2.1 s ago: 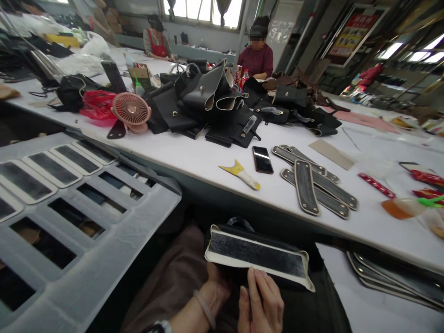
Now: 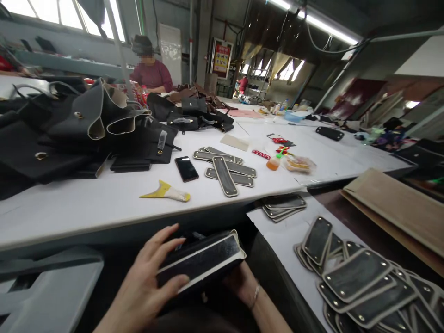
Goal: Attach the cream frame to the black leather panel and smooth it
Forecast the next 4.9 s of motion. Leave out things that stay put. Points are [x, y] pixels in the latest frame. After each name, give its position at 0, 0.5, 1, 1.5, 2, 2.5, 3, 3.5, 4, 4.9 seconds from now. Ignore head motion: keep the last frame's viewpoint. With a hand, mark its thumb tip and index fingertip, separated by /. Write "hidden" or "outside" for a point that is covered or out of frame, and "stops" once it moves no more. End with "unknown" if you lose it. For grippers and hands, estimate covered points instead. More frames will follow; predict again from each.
black leather bag with cream-edged base panel: [200, 264] [206, 274] [200, 277] [166, 273] [203, 265] [209, 257] [210, 257] [210, 256] [208, 256] [204, 263]
yellow scraper tool: [166, 192] [166, 192] [166, 192] [164, 191] [272, 215] [254, 274] [253, 275] [251, 277] [247, 276] [242, 275]
left hand: [179, 270]/[179, 243] [241, 274]/[250, 250] [245, 270]/[249, 253] [245, 276]/[252, 234] [239, 269]/[248, 241] [242, 250]/[246, 235] [240, 247]/[247, 235] [238, 245]/[246, 236] stops

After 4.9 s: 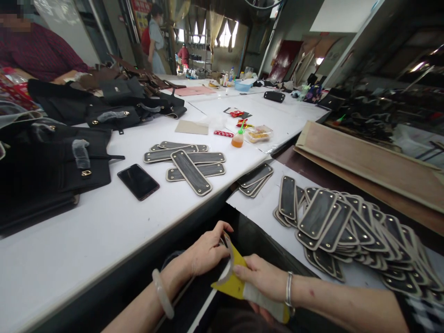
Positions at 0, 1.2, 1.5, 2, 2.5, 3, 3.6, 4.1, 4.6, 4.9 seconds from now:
black leather bag with cream-edged base panel: [194, 303] [195, 316] [197, 310] [198, 297] [201, 291] [201, 293] [198, 297] [192, 315] [196, 303] [190, 308]
yellow scraper tool: [239, 280] [244, 266] [240, 263] [228, 235] [225, 235] [226, 237] [228, 242] [230, 263] [246, 243] [228, 245]
left hand: [225, 254]/[233, 237] [221, 244]/[228, 250] [222, 244]/[226, 252] [218, 247]/[209, 226] [217, 247]/[218, 227] [215, 247]/[221, 236] [215, 246]/[218, 249] [217, 245]/[227, 243] [220, 244]/[222, 252] [213, 247]/[210, 264]
right hand: [230, 268]/[237, 286] [241, 259]/[241, 271] [236, 262]/[240, 266] [219, 222]/[231, 226] [209, 228]/[220, 221] [208, 230]/[220, 224] [210, 232]/[223, 228] [215, 241]/[227, 244] [238, 225]/[248, 248] [224, 231]/[224, 234]

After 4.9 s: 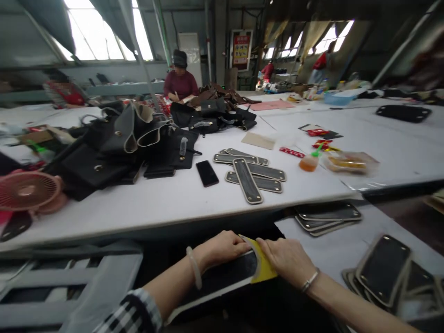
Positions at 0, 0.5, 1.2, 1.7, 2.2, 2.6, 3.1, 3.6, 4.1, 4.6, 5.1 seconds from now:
black leather bag with cream-edged base panel: [219, 279] [219, 284] [209, 285] [195, 291] [192, 293] [195, 294] [195, 296] [201, 292] [205, 294] [200, 285] [206, 286]
yellow scraper tool: [264, 262] [245, 251] [194, 266] [177, 271] [176, 273] [179, 273] [183, 271] [190, 278] [203, 266] [204, 263] [204, 270]
left hand: [250, 249]/[243, 262] [157, 290]/[174, 275] [158, 292]/[163, 273] [153, 298]/[141, 279] [156, 298]/[156, 284] [160, 300]/[159, 284] [161, 296]/[164, 284] [150, 291]/[168, 279] [161, 283]/[175, 271] [162, 292]/[176, 266] [167, 285]/[176, 268]
right hand: [264, 245]/[263, 249] [247, 235]/[234, 236] [179, 251]/[198, 251] [155, 269]/[175, 256] [152, 278]/[172, 260] [154, 278]/[172, 260] [158, 277]/[176, 260] [168, 274]/[187, 264] [183, 252]/[202, 255] [187, 247]/[205, 257] [186, 253]/[204, 260]

